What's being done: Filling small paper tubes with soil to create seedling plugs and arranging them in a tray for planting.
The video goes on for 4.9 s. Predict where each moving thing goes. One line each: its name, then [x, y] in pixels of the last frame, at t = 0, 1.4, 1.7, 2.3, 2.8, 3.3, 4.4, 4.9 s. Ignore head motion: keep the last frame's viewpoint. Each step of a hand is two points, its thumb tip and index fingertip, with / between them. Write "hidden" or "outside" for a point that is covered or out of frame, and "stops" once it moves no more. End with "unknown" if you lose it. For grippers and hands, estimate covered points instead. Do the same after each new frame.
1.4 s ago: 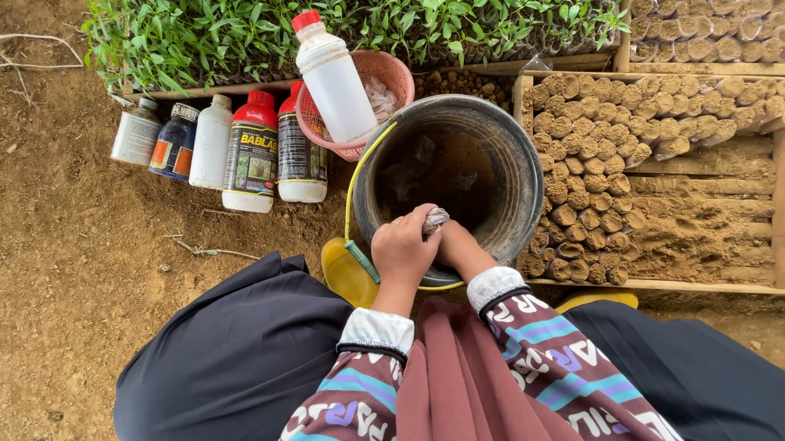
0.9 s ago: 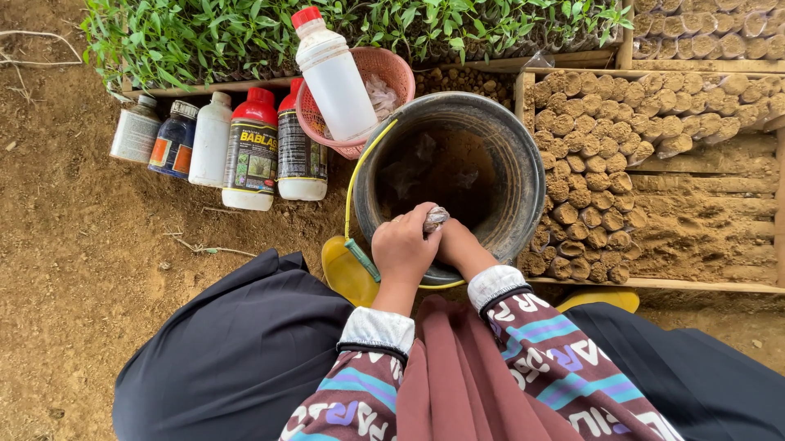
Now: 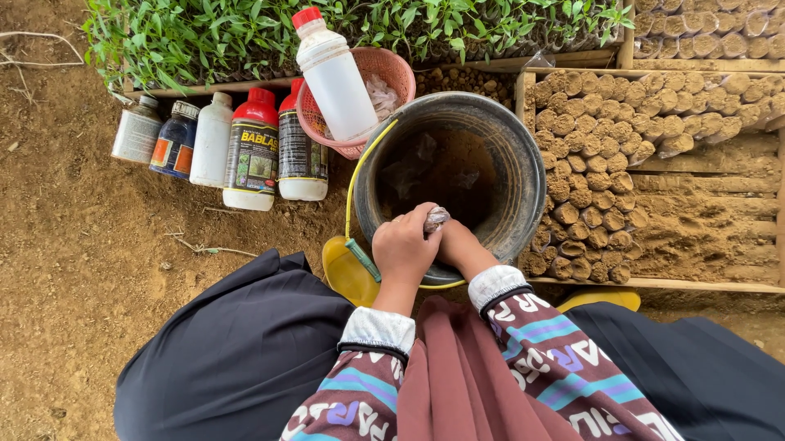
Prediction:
right hand: [425, 228]/[444, 199] [425, 233]/[439, 207] [423, 233]/[437, 208] [424, 235]/[437, 211] [425, 235]/[436, 213] [424, 237]/[435, 215] [424, 239]/[432, 220] [424, 240]/[430, 222]

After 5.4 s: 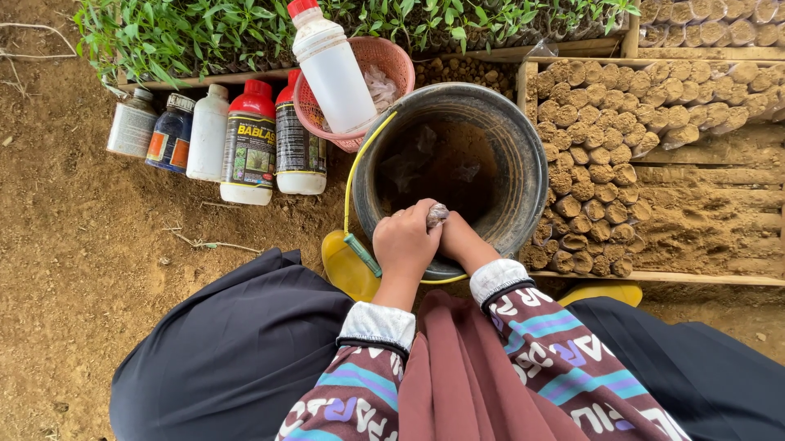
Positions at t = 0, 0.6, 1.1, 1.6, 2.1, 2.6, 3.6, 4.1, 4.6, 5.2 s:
right hand: [426, 235]/[431, 218] [426, 236]/[429, 219] [426, 236]/[428, 220] [424, 237]/[425, 222] [422, 236]/[422, 221] [447, 213]/[444, 202] [443, 214]/[437, 205] [452, 205]/[441, 202] [450, 197]/[440, 194] [450, 206]/[438, 204]

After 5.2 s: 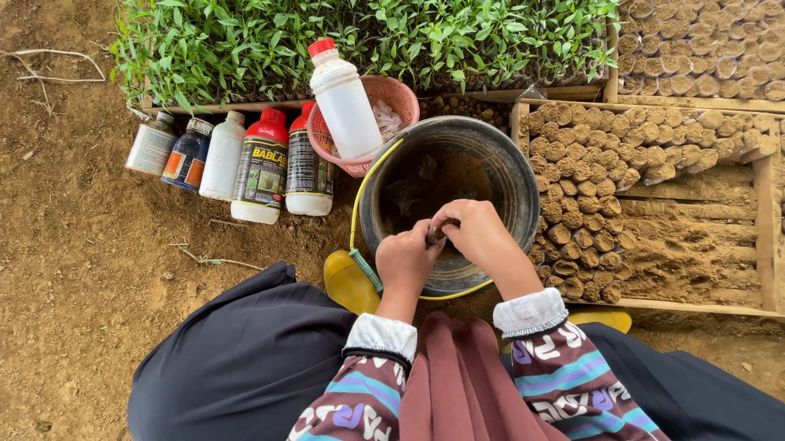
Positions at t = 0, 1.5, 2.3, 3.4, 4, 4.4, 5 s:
left hand: [439, 239]/[425, 230] [445, 235]/[426, 220] [444, 233]/[429, 213] [443, 238]/[429, 223] [442, 241]/[430, 224] [441, 241]/[429, 225] [436, 246]/[424, 236]
right hand: [445, 228]/[433, 226] [440, 228]/[438, 219] [451, 223]/[448, 204] [431, 251]/[433, 242] [430, 255]/[431, 247] [429, 259]/[431, 252] [429, 262]/[430, 256]

